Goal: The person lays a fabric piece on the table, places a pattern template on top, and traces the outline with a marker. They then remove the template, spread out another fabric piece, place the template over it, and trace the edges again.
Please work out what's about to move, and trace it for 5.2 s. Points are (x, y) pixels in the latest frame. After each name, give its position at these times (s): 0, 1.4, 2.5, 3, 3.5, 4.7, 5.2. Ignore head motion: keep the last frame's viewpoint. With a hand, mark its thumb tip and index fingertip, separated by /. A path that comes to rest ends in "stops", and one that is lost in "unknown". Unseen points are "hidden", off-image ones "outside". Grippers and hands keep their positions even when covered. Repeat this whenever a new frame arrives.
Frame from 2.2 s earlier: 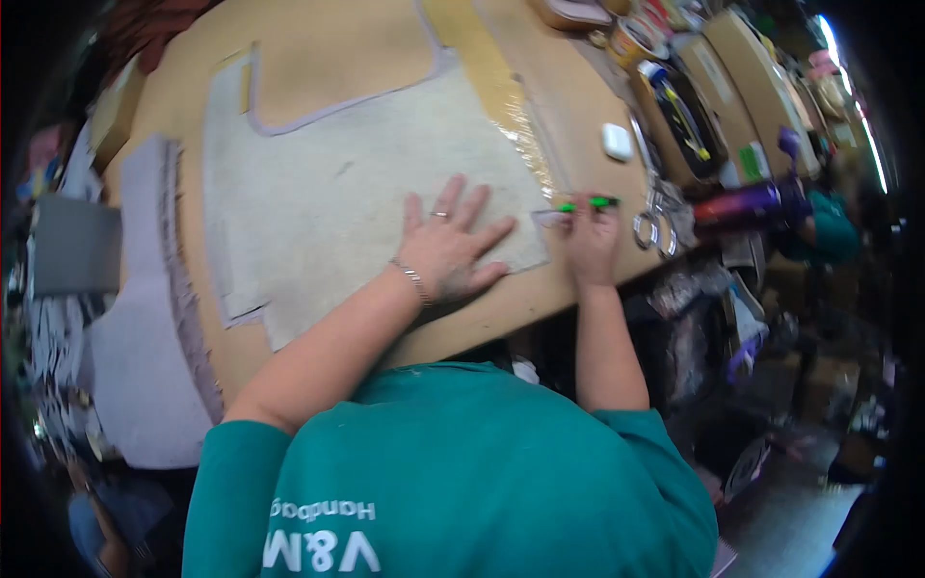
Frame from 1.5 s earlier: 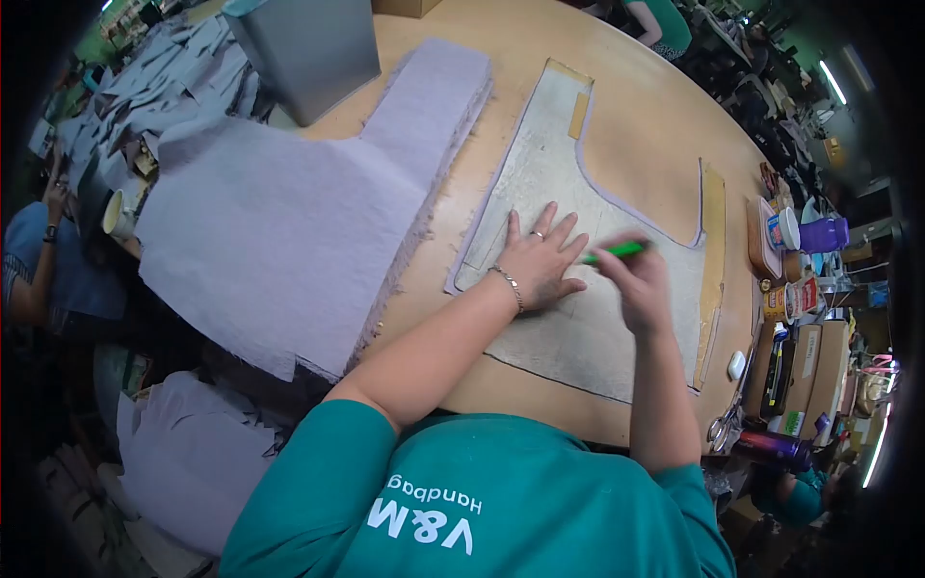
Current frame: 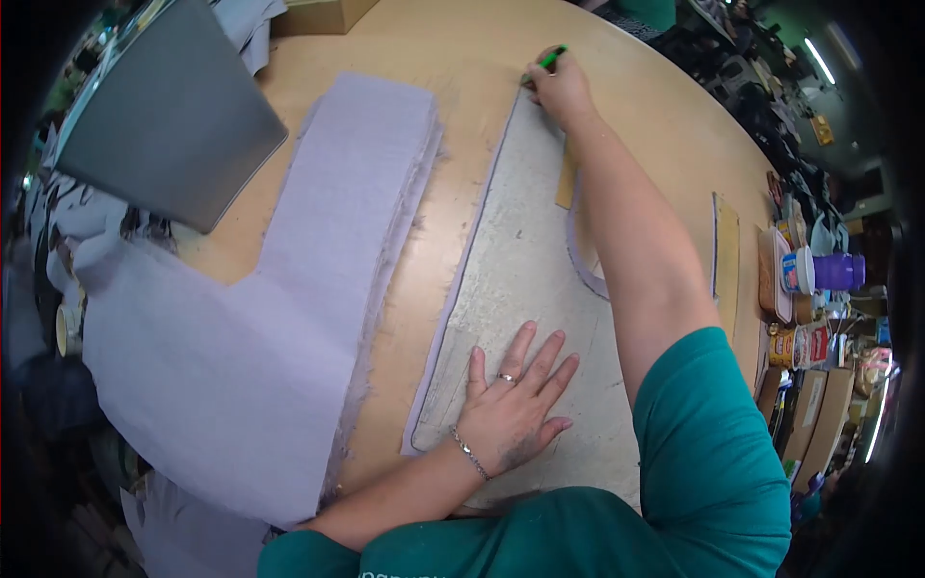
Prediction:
green marker pen: (546, 62) (566, 90) (617, 107) (599, 198) (725, 318) (617, 112) (595, 204)
right hand: (527, 65)/(536, 67) (547, 85)/(558, 88) (601, 102)/(609, 106) (584, 202)/(591, 195) (714, 317)/(716, 314) (601, 110)/(608, 110) (584, 206)/(591, 196)

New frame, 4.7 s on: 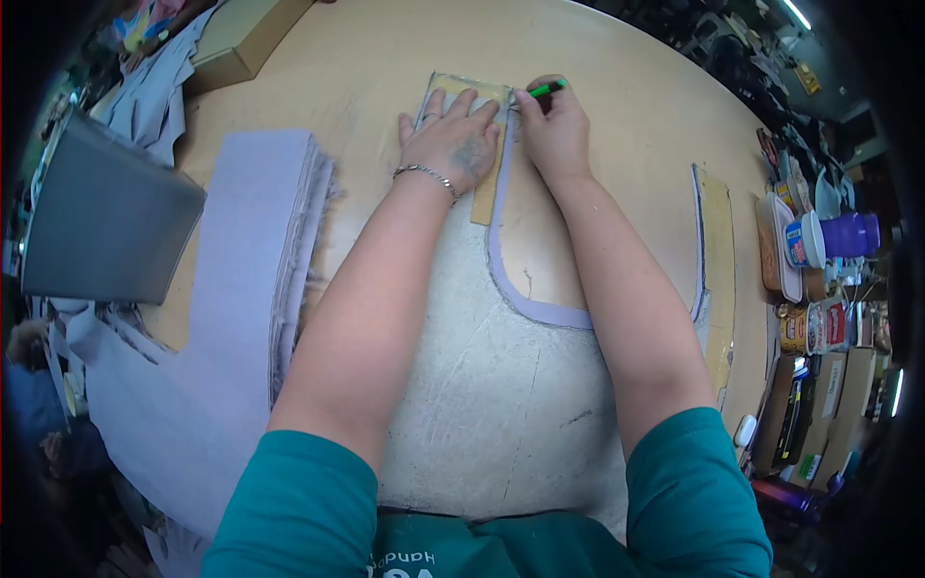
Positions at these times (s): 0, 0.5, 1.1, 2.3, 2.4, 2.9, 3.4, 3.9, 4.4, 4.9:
green marker pen: (541, 91) (510, 217) (729, 285) (736, 165) (718, 151) (746, 192) (709, 510) (758, 231) (755, 303) (732, 491)
right hand: (519, 93)/(531, 91) (498, 222)/(501, 208) (712, 292)/(716, 287) (724, 164)/(728, 166) (707, 155)/(714, 155) (736, 185)/(738, 187) (698, 503)/(704, 499) (746, 222)/(744, 226) (748, 298)/(750, 298) (726, 488)/(724, 485)

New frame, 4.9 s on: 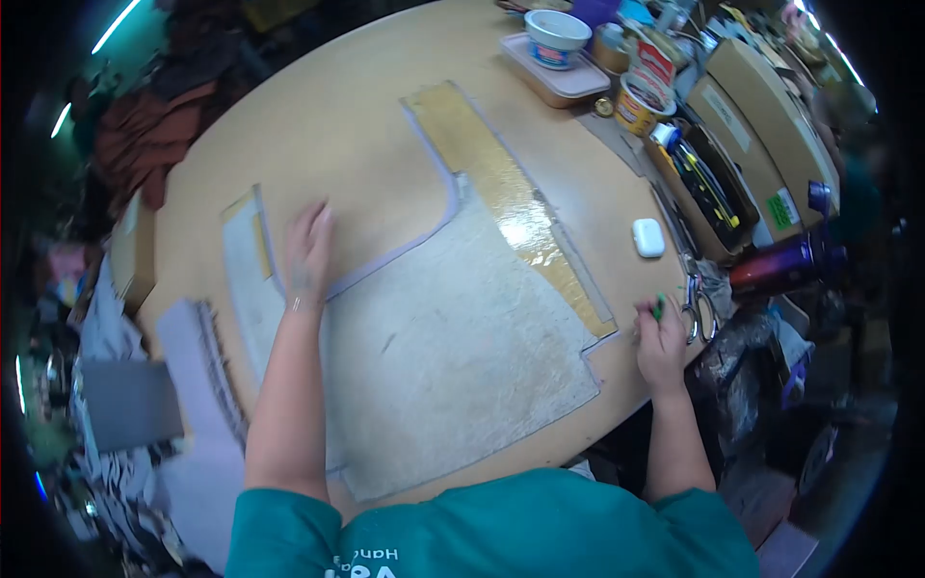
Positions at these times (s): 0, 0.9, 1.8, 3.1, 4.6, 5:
green marker pen: (658, 308) (686, 359) hidden hidden (559, 255) (557, 266)
grey bag pattern template with yellow tape: (419, 340) (452, 390) (803, 148) (808, 173) stops
lavender bag-shaped fabric piece: (390, 257) (390, 257) (418, 361) (413, 376) outside outside
left hand: (328, 217)/(322, 205) (263, 444)/(268, 436) (307, 447)/(270, 430) (303, 448)/(271, 440) unknown
right hand: (644, 310)/(642, 308) (659, 379)/(649, 342) (862, 255)/(847, 236) (560, 446)/(566, 428) (541, 258)/(560, 252) (537, 270)/(555, 266)

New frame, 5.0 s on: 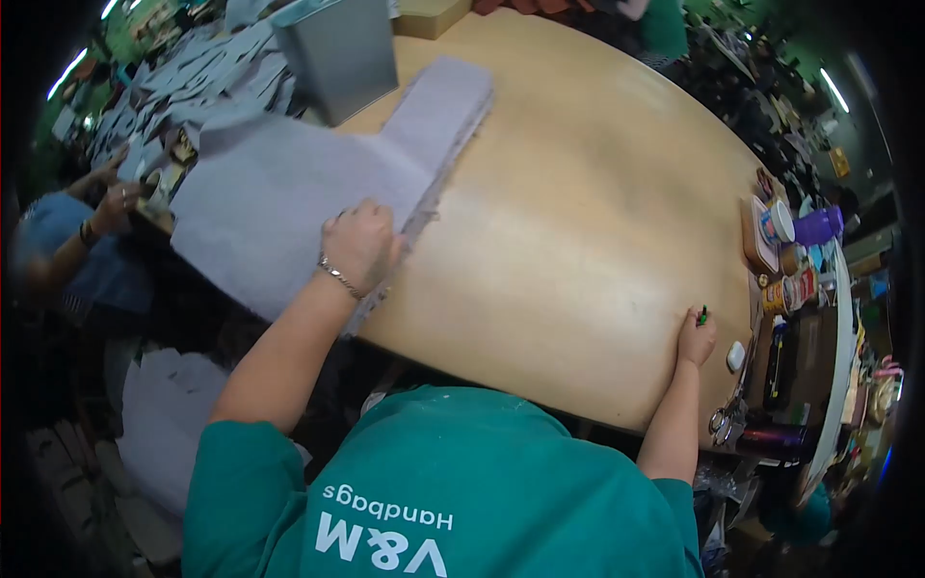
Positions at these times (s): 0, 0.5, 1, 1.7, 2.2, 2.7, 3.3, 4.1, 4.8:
green marker pen: (702, 316) (703, 319) (703, 319) (701, 318) (705, 309) (724, 363) (721, 338) (717, 307) (762, 539)
lavender bag-shaped fabric piece: (289, 202) (289, 202) (292, 189) (311, 105) (568, 280) (623, 319) (644, 178) (605, 241) (619, 214)
left hand: (403, 235)/(383, 232) (399, 227)/(388, 229) (393, 217)/(371, 216) (354, 40)/(352, 55) (559, 157)/(555, 160) (541, 307)/(529, 282) (576, 65)/(567, 68) (513, 192)/(511, 156) (580, 341)/(594, 297)
right hand: (694, 308)/(698, 317) (694, 307)/(695, 318) (695, 308)/(695, 319) (693, 303)/(692, 313) (682, 300)/(683, 293) (706, 352)/(726, 365) (764, 235)/(761, 226) (707, 291)/(713, 304) (781, 521)/(775, 512)

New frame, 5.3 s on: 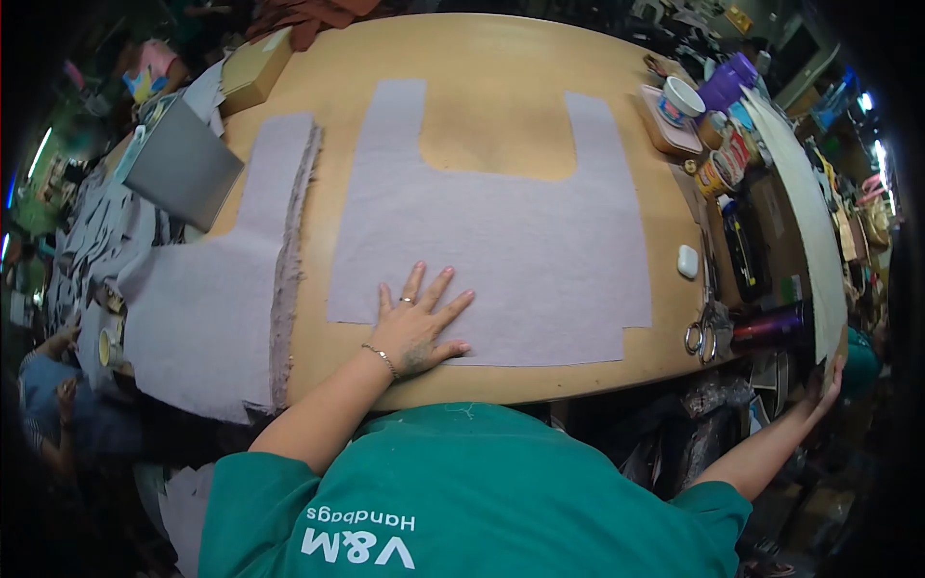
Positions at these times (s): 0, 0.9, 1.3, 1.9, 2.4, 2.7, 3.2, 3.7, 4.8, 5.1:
green marker pen: (778, 401) (700, 294) (653, 258) (651, 253) (656, 260) stops
grey bag pattern template with yellow tape: (812, 224) (488, 269) (493, 262) (493, 266) (467, 267) (467, 265) (475, 261) (476, 265) (495, 265) (495, 264)
right hand: (840, 363)/(831, 350) (678, 288)/(682, 273) (632, 256)/(643, 254) (624, 255)/(647, 245) (635, 260)/(649, 245) (637, 264)/(648, 245) (630, 269)/(644, 247) (633, 276)/(647, 253) (627, 268)/(647, 250) (627, 267)/(646, 249)

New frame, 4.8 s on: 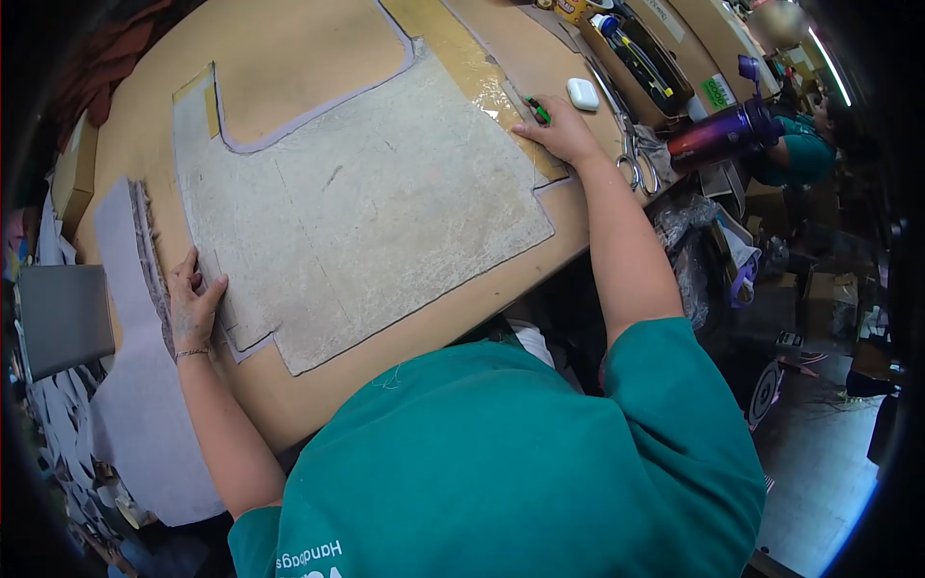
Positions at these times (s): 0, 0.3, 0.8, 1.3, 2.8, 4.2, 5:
green marker pen: (538, 111) (538, 111) (540, 112) (547, 110) (545, 112) (249, 330) (278, 306)
left hand: (223, 280)/(195, 248) (224, 280)/(194, 249) (223, 279)/(193, 248) (223, 283)/(191, 253) (222, 284)/(191, 252) (237, 336)/(207, 268) (237, 334)/(209, 263)
right hand: (514, 130)/(528, 101) (513, 128)/(527, 100) (514, 128)/(531, 99) (522, 124)/(529, 99) (521, 133)/(532, 104) (239, 352)/(245, 343) (267, 326)/(274, 315)

